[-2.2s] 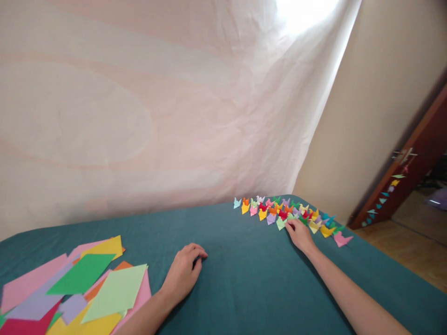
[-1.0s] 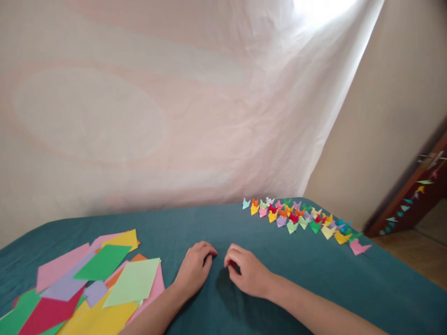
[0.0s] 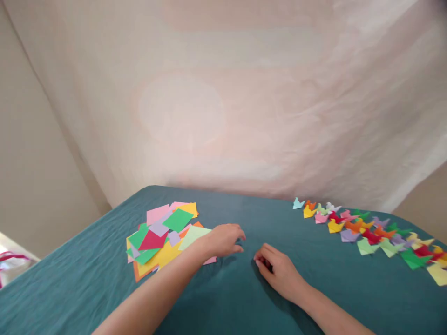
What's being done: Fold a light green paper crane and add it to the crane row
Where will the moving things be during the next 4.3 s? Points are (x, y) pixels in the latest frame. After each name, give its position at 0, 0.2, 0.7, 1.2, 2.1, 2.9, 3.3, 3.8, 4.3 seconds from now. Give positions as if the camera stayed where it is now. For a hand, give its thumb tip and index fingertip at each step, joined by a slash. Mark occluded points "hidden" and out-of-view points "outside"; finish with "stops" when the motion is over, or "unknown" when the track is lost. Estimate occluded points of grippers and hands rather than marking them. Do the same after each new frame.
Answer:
pink paper square: (209, 260) (209, 260) (209, 260) (217, 248) (233, 262) (236, 277) (238, 280) (191, 219) (191, 239)
left hand: (241, 250)/(247, 243) (224, 245)/(226, 238) (212, 257)/(219, 250) (210, 254)/(212, 254) (220, 275)/(230, 271) (224, 257)/(224, 260) (234, 282)/(234, 260) (175, 231)/(184, 222) (193, 239)/(192, 237)
right hand: (262, 262)/(257, 265) (262, 262)/(258, 263) (264, 260)/(259, 261) (265, 260)/(259, 262) (261, 265)/(257, 267) (256, 272)/(252, 267) (253, 275)/(250, 267) (255, 266)/(251, 263) (256, 268)/(250, 264)

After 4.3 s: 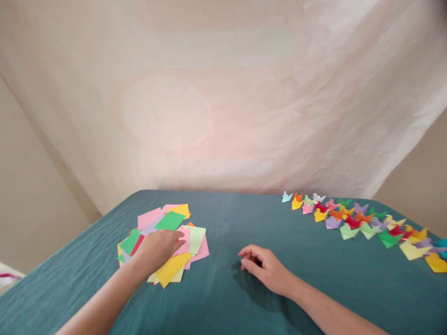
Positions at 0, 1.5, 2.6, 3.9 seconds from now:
orange paper square: (189, 224) (192, 188) (249, 248) (253, 250)
left hand: (184, 239)/(183, 238) (188, 190)/(188, 189) (251, 265)/(256, 268) (268, 299)/(263, 257)
right hand: (244, 261)/(239, 259) (245, 262)/(240, 257) (263, 271)/(252, 257) (261, 247)/(262, 256)

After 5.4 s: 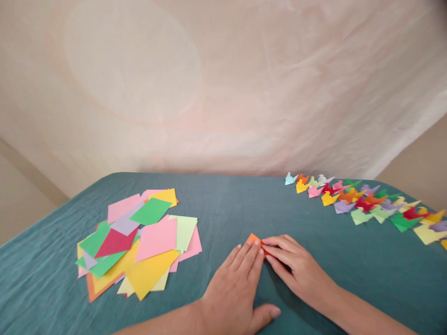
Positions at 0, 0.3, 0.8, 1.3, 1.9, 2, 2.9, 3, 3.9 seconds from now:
left hand: (281, 316)/(268, 255) (280, 314)/(268, 255) (276, 295)/(268, 252) (268, 284)/(266, 252) (259, 276)/(264, 250) (260, 278)/(264, 250) (263, 279)/(264, 250) (263, 280)/(264, 250) (267, 293)/(266, 259)
right hand: (272, 259)/(256, 250) (271, 258)/(256, 251) (272, 257)/(257, 251) (271, 258)/(258, 252) (269, 266)/(257, 255) (270, 266)/(257, 256) (288, 261)/(283, 262) (287, 257)/(282, 261) (272, 261)/(261, 256)

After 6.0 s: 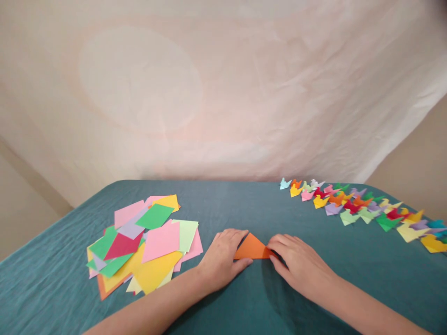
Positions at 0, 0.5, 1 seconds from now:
orange paper square: (251, 248) (249, 245) (253, 233)
left hand: (251, 263)/(250, 234) (249, 255)/(248, 227) (245, 241)/(251, 228)
right hand: (275, 253)/(267, 255) (259, 247)/(253, 237) (258, 241)/(255, 227)

